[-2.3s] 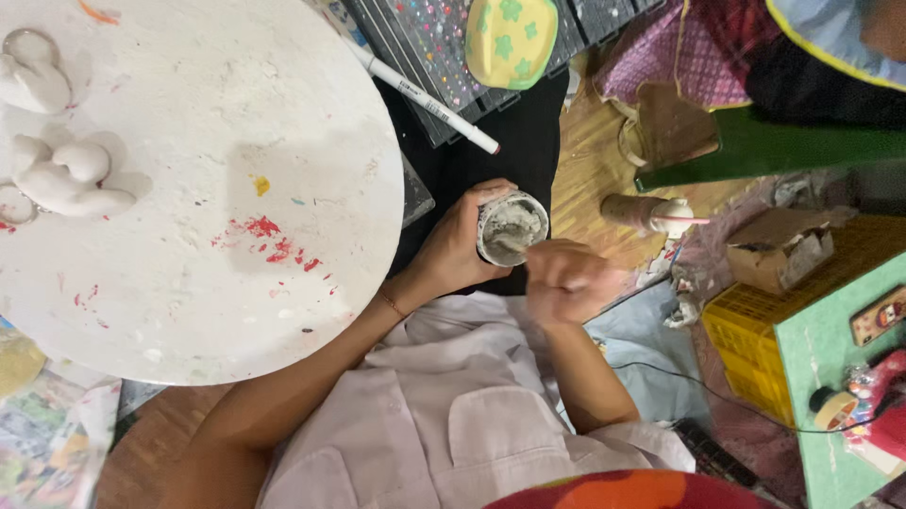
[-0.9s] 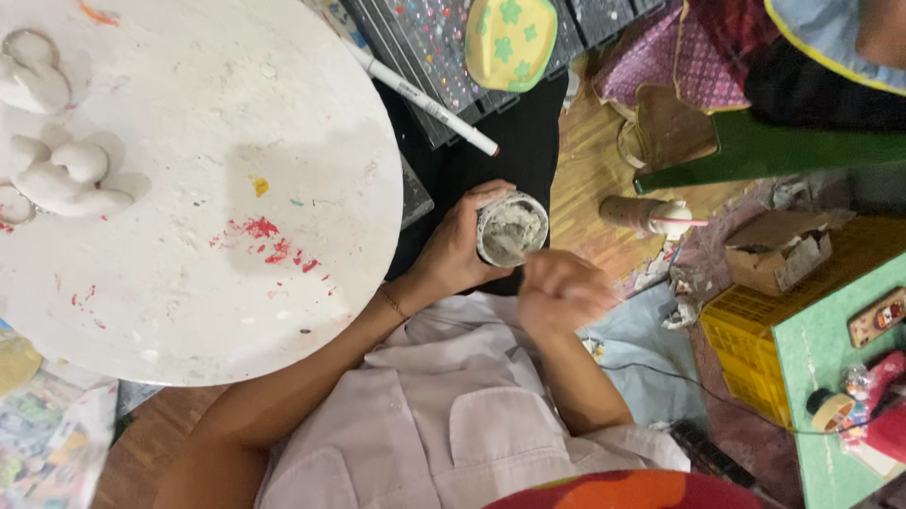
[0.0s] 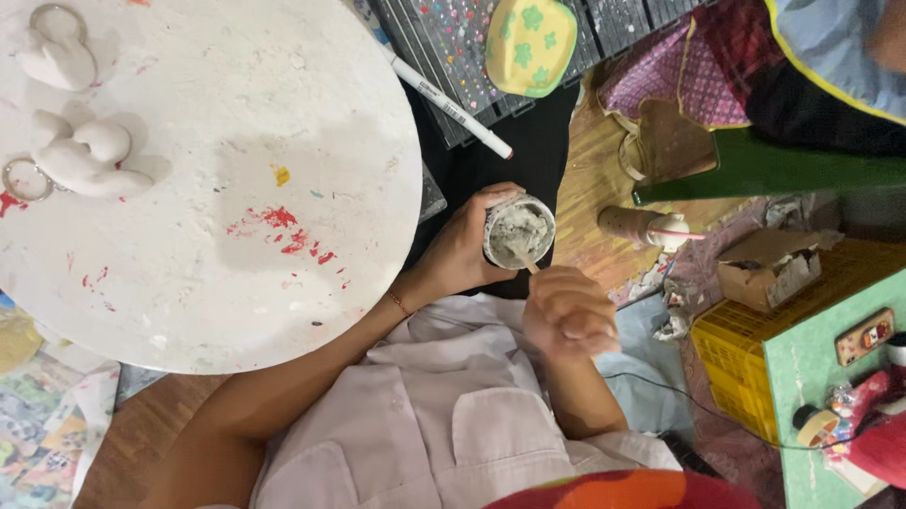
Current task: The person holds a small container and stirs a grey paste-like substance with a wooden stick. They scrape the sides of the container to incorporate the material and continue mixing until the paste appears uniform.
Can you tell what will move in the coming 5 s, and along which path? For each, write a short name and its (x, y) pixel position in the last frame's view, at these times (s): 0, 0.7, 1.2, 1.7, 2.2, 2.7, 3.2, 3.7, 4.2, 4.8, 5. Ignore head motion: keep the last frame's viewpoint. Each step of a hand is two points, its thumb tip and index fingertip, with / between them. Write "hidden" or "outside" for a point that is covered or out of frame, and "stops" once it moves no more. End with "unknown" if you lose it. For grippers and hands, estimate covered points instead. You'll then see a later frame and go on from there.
wooden stirring stick: (529, 263) (509, 250) (527, 259) (509, 253) (512, 247) (518, 236) (514, 240) (510, 245) (520, 235) (532, 223) (536, 219)
left hand: (524, 269)/(507, 197) (523, 268)/(506, 194) (524, 270)/(508, 194) (524, 271)/(510, 191) (501, 275)/(540, 194) (490, 270)/(528, 198) (492, 272)/(529, 199) (501, 274)/(529, 202) (503, 276)/(531, 201) (530, 269)/(533, 188) (523, 268)/(542, 189)
right hand: (608, 336)/(570, 318) (557, 314)/(539, 316) (587, 309)/(572, 317) (589, 307)/(555, 307) (540, 296)/(542, 302) (557, 265)/(548, 289) (551, 271)/(534, 280) (567, 315)/(544, 299) (584, 285)/(570, 301) (597, 282)/(577, 289) (552, 250)/(549, 269)

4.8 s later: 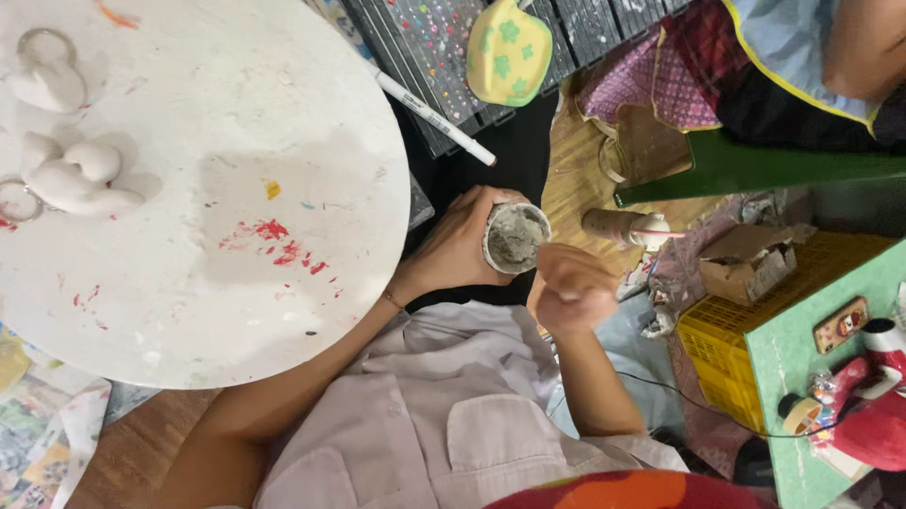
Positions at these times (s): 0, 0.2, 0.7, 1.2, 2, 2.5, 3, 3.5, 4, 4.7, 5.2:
wooden stirring stick: (525, 226) (529, 222) (542, 216) (531, 262) (532, 257) (540, 255) (547, 265) (524, 239) (527, 261) (564, 266) (545, 240)
left hand: (525, 271)/(524, 192) (518, 270)/(532, 193) (507, 274)/(533, 207) (505, 274)/(526, 206) (514, 268)/(522, 192) (510, 271)/(528, 199) stops
right hand: (590, 281)/(571, 289) (546, 251)/(543, 270) (570, 223)/(588, 221) (541, 258)/(560, 267) (552, 271)/(556, 267) (556, 254)/(579, 262) (568, 297)/(572, 282) (551, 274)/(539, 251) (536, 304)/(538, 269) (573, 309)/(578, 290) (555, 260)/(567, 249)

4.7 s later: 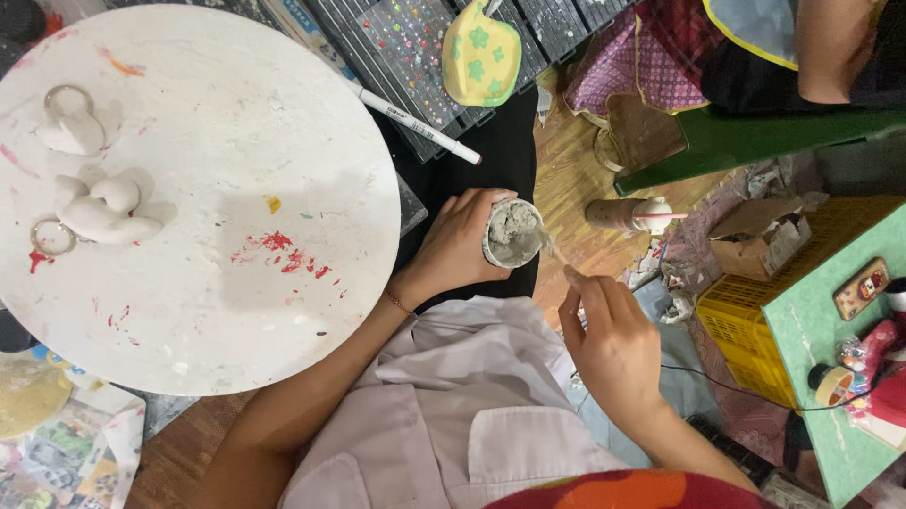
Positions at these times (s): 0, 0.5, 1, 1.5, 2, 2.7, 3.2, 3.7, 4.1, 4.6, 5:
wooden stirring stick: (555, 253) (538, 232) (529, 233) (537, 236) (533, 260) (534, 246) (512, 251) (555, 265) (558, 258) (566, 262) (548, 242)
right hand: (570, 294)/(571, 275) (550, 250)/(560, 238) (579, 248)/(542, 229) (552, 248)/(549, 240) (559, 265)/(560, 258) (563, 267)/(556, 252) (523, 271)/(526, 260) (555, 266)/(569, 270) (550, 253)/(569, 264) (579, 278)/(594, 276) (559, 259)/(568, 258)

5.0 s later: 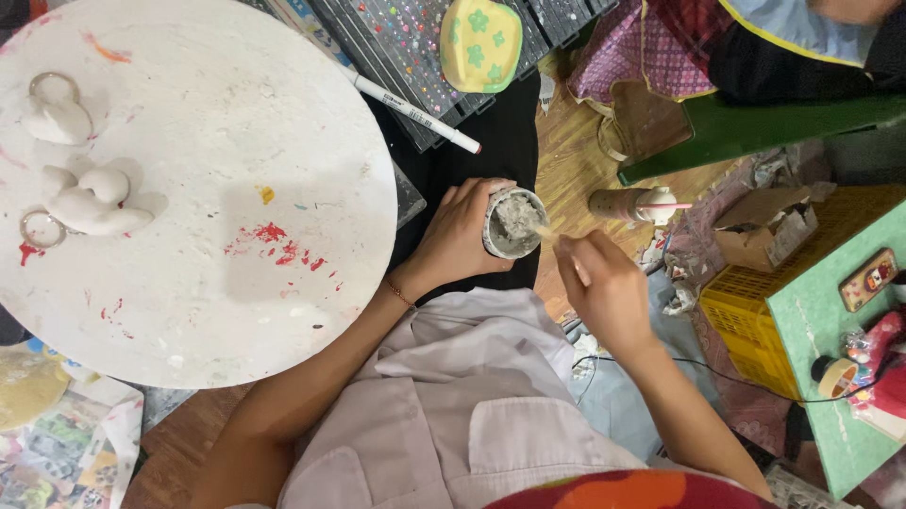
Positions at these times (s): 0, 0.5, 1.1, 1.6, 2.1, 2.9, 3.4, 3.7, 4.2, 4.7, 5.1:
wooden stirring stick: (546, 233) (554, 227) (577, 247) (540, 235) (561, 249) (558, 241) (552, 235) (549, 245) (576, 241) (538, 217) (544, 240)
right hand: (557, 251)/(566, 250) (554, 231)/(566, 232) (602, 260)/(616, 252) (558, 255)/(556, 249) (592, 276)/(582, 262) (575, 259)/(584, 257) (559, 247)/(573, 249) (567, 253)/(571, 256) (620, 273)/(615, 250) (578, 243)/(562, 229) (565, 237)/(559, 228)

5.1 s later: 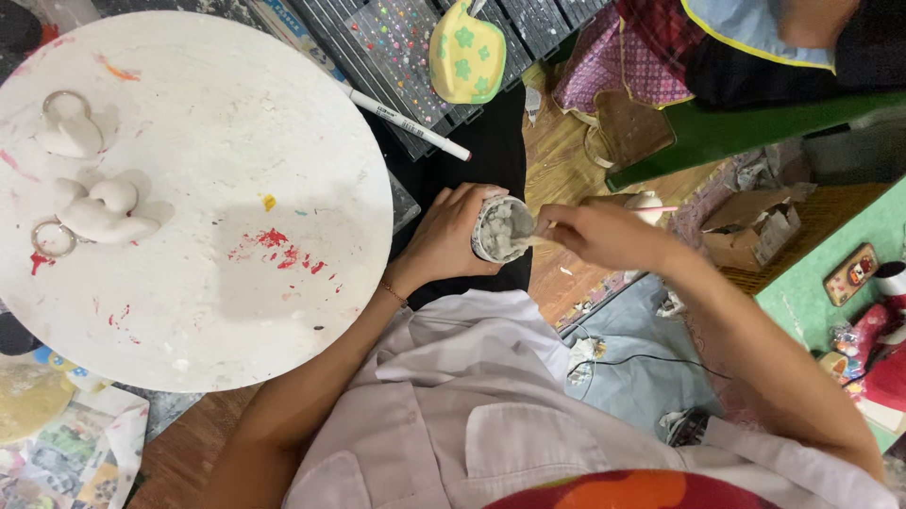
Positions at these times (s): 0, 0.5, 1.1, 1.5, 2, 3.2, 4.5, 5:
small cup of grey paste: (503, 229) (500, 232) (290, 252) (267, 259) (259, 250) (264, 231) (250, 276) (245, 288)
wooden stirring stick: (529, 240) (574, 236) (325, 243) (285, 248) (232, 212) (234, 175) (193, 257) (99, 360)
left hand: (497, 265)/(500, 191) (515, 274)/(492, 187) (349, 295)/(171, 222) (327, 295)/(151, 247) (323, 318)/(137, 250) (312, 285)/(148, 217) (305, 344)/(102, 285) (82, 395)/outside
right hand: (550, 237)/(544, 228) (624, 216)/(589, 206) (431, 232)/(438, 227) (331, 314)/(330, 296) (378, 243)/(395, 240) (350, 280)/(348, 212) (362, 251)/(397, 249) (373, 202)/(385, 207)

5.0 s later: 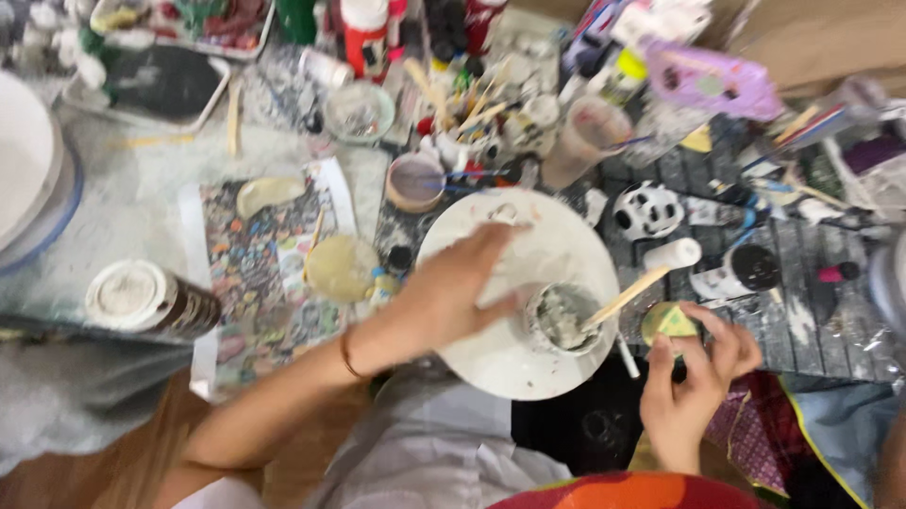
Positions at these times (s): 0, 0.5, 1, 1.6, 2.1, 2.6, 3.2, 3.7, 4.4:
left hand: (525, 299)/(525, 228) (580, 48)/(570, 64) (540, 46)/(544, 46) (563, 49)/(558, 49) (586, 43)/(586, 43) (702, 65)/(690, 75) (617, 281)/(625, 277) (602, 317)/(610, 313) (580, 288)/(584, 286)
right hand: (657, 337)/(659, 343) (681, 136)/(672, 121) (613, 66)/(612, 48) (610, 68)/(615, 45) (626, 82)/(632, 43) (689, 83)/(726, 55) (621, 296)/(647, 294) (615, 328)/(634, 323) (658, 317)/(668, 308)

